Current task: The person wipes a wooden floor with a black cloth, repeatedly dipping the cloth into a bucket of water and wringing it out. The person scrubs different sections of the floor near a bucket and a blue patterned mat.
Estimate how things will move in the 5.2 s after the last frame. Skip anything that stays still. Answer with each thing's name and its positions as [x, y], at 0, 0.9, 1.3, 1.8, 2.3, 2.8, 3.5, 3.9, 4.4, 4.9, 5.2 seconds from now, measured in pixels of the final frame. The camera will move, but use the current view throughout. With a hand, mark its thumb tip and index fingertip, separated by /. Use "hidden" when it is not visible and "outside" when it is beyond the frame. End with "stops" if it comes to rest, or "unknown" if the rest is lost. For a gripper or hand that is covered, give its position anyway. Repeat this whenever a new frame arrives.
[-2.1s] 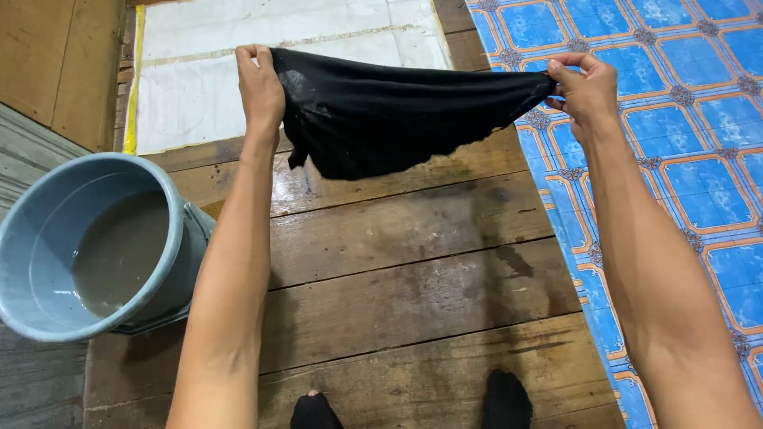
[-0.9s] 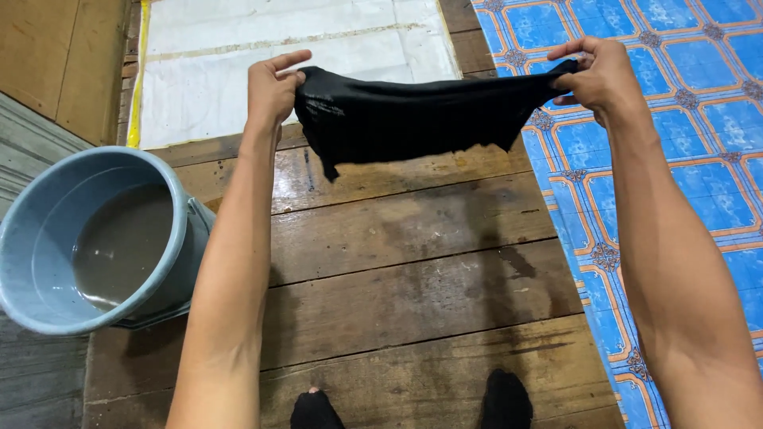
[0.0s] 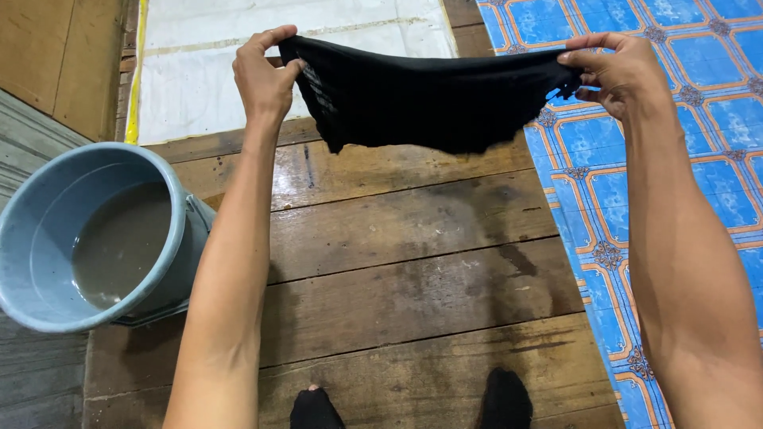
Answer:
black cloth: [423, 101] [428, 105] [424, 104] [431, 90] [432, 142] [429, 128] [405, 134] [414, 128] [401, 106] [420, 113] [420, 141]
left hand: [302, 62]/[295, 28] [305, 61]/[302, 38] [300, 65]/[294, 52] [299, 55]/[301, 49] [360, 68]/[356, 74] [421, 75]/[423, 74] [425, 78]/[427, 82] [410, 51]/[415, 56] [359, 50]/[362, 52] [361, 64]/[362, 72] [374, 92]/[375, 101]
right hand: [558, 61]/[569, 48] [571, 47]/[573, 33] [555, 65]/[560, 44] [574, 47]/[576, 41] [510, 66]/[515, 71] [444, 71]/[448, 71] [450, 86]/[441, 83] [431, 138]/[430, 131] [474, 78]/[463, 77] [486, 69]/[486, 78] [483, 100]/[483, 111]

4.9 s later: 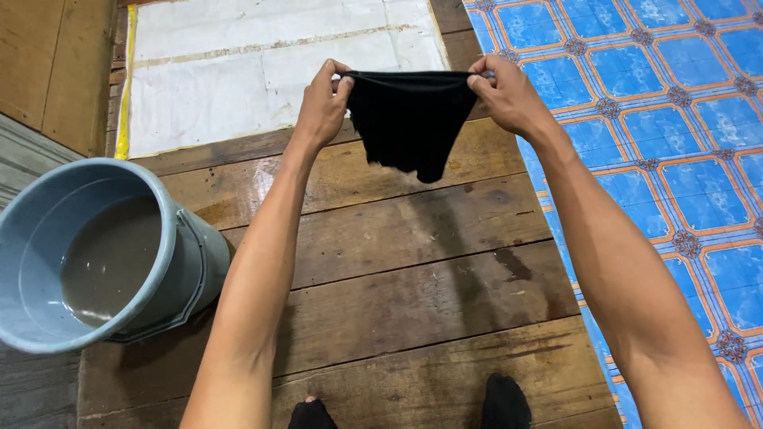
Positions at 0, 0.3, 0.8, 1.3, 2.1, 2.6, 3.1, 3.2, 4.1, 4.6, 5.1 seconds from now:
black cloth: [409, 122] [410, 149] [417, 194] [414, 204] [437, 178] [470, 152] [446, 150] [432, 151] [456, 134] [499, 172] [457, 200]
left hand: [349, 75]/[350, 82] [363, 102]/[364, 111] [375, 150]/[376, 147] [378, 229]/[379, 219] [416, 173]/[410, 151] [462, 179]/[475, 151] [427, 176]/[438, 152] [412, 178]/[422, 153] [452, 162]/[457, 141] [493, 202]/[500, 177] [438, 232]/[453, 201]
right hand: [473, 77]/[472, 86] [470, 108]/[471, 118] [457, 149]/[458, 148] [452, 208]/[446, 203] [462, 167]/[461, 158] [491, 182]/[483, 153] [446, 179]/[450, 147] [432, 180]/[434, 147] [485, 150]/[470, 130] [527, 194]/[512, 170] [466, 236]/[463, 202]

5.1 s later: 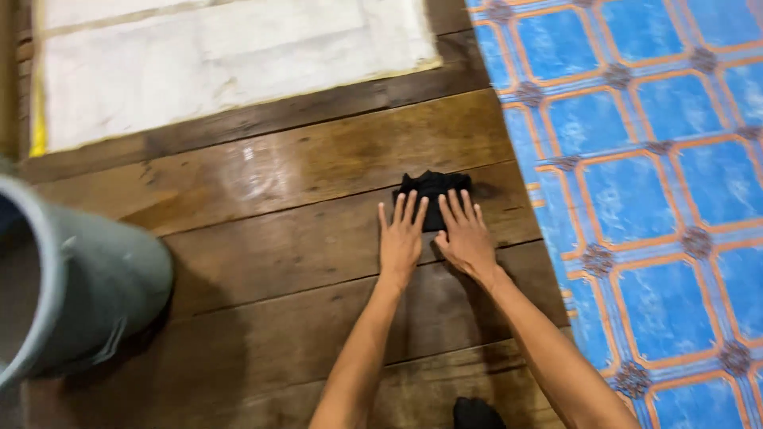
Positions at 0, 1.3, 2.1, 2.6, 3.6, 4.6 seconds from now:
black cloth: [433, 195] [498, 199] [401, 249] [265, 282] [488, 179] [301, 249]
left hand: [410, 233]/[427, 198] [489, 243]/[500, 213] [378, 286]/[394, 256] [279, 322]/[273, 290] [477, 211]/[484, 186] [318, 286]/[308, 256]
right hand: [443, 237]/[440, 198] [523, 218]/[511, 203] [412, 274]/[412, 260] [294, 291]/[284, 278] [509, 191]/[501, 179] [335, 257]/[322, 247]

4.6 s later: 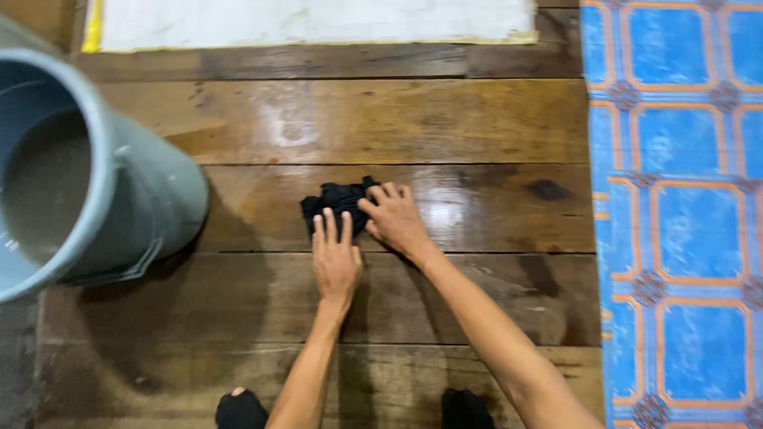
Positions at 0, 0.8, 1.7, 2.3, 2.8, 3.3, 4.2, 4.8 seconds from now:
black cloth: [341, 206] [564, 199] [272, 216] [451, 156] [571, 215] [436, 235] [301, 122] [528, 103]
left hand: [350, 247]/[347, 215] [551, 228]/[564, 211] [263, 248]/[268, 221] [444, 192]/[459, 169] [554, 245]/[575, 230] [418, 267]/[434, 251] [294, 158]/[300, 127] [516, 128]/[529, 119]
right hand: [372, 222]/[363, 208] [585, 236]/[584, 221] [293, 234]/[288, 219] [483, 171]/[481, 158] [596, 244]/[595, 236] [455, 259]/[457, 244] [332, 134]/[319, 118] [558, 124]/[555, 109]

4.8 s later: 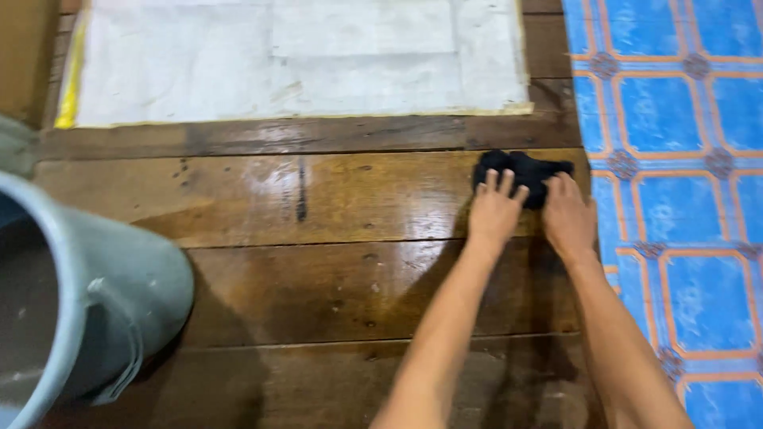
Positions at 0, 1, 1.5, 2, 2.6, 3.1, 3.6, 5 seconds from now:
black cloth: [522, 175] [262, 250] [421, 314] [576, 279] [499, 160] [297, 163] [262, 261] [441, 268]
left hand: [512, 202]/[525, 192] [256, 294]/[259, 260] [415, 360]/[432, 332] [576, 316]/[581, 290] [483, 177]/[492, 163] [274, 187]/[288, 166] [252, 290]/[262, 267] [418, 300]/[438, 281]
right hand: [553, 196]/[549, 180] [300, 271]/[281, 254] [457, 336]/[450, 319] [607, 295]/[599, 285] [517, 173]/[514, 160] [318, 185]/[313, 165] [290, 277]/[282, 264] [466, 280]/[459, 273]

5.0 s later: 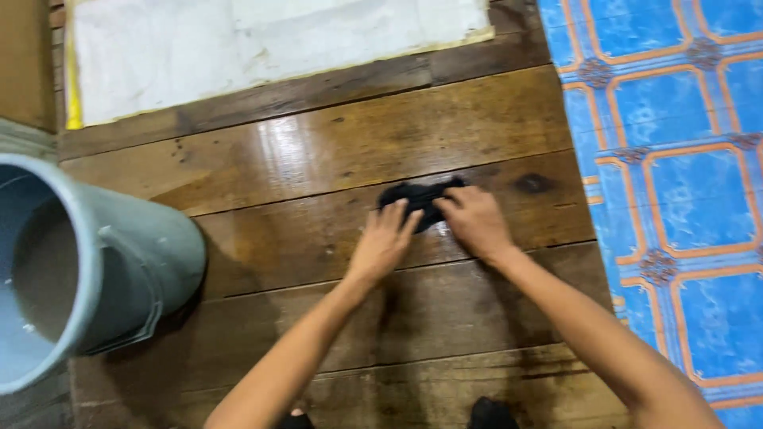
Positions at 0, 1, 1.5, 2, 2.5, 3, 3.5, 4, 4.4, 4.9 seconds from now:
black cloth: [420, 201] [451, 147] [512, 115] [322, 117] [267, 162] [449, 98] [538, 127] [532, 226] [392, 251] [285, 231]
left hand: [401, 233]/[418, 214] [438, 178]/[453, 155] [493, 142]/[512, 121] [306, 146]/[319, 122] [268, 191]/[268, 166] [434, 140]/[451, 110] [522, 158]/[536, 140] [518, 261]/[532, 241] [380, 288]/[389, 264] [284, 263]/[280, 231]
right hand: [445, 210]/[438, 204] [486, 159]/[477, 150] [540, 127]/[531, 113] [346, 136]/[336, 112] [306, 170]/[289, 163] [489, 110]/[470, 94] [573, 151]/[559, 136] [579, 254]/[553, 233] [433, 266]/[409, 256] [323, 233]/[300, 226]

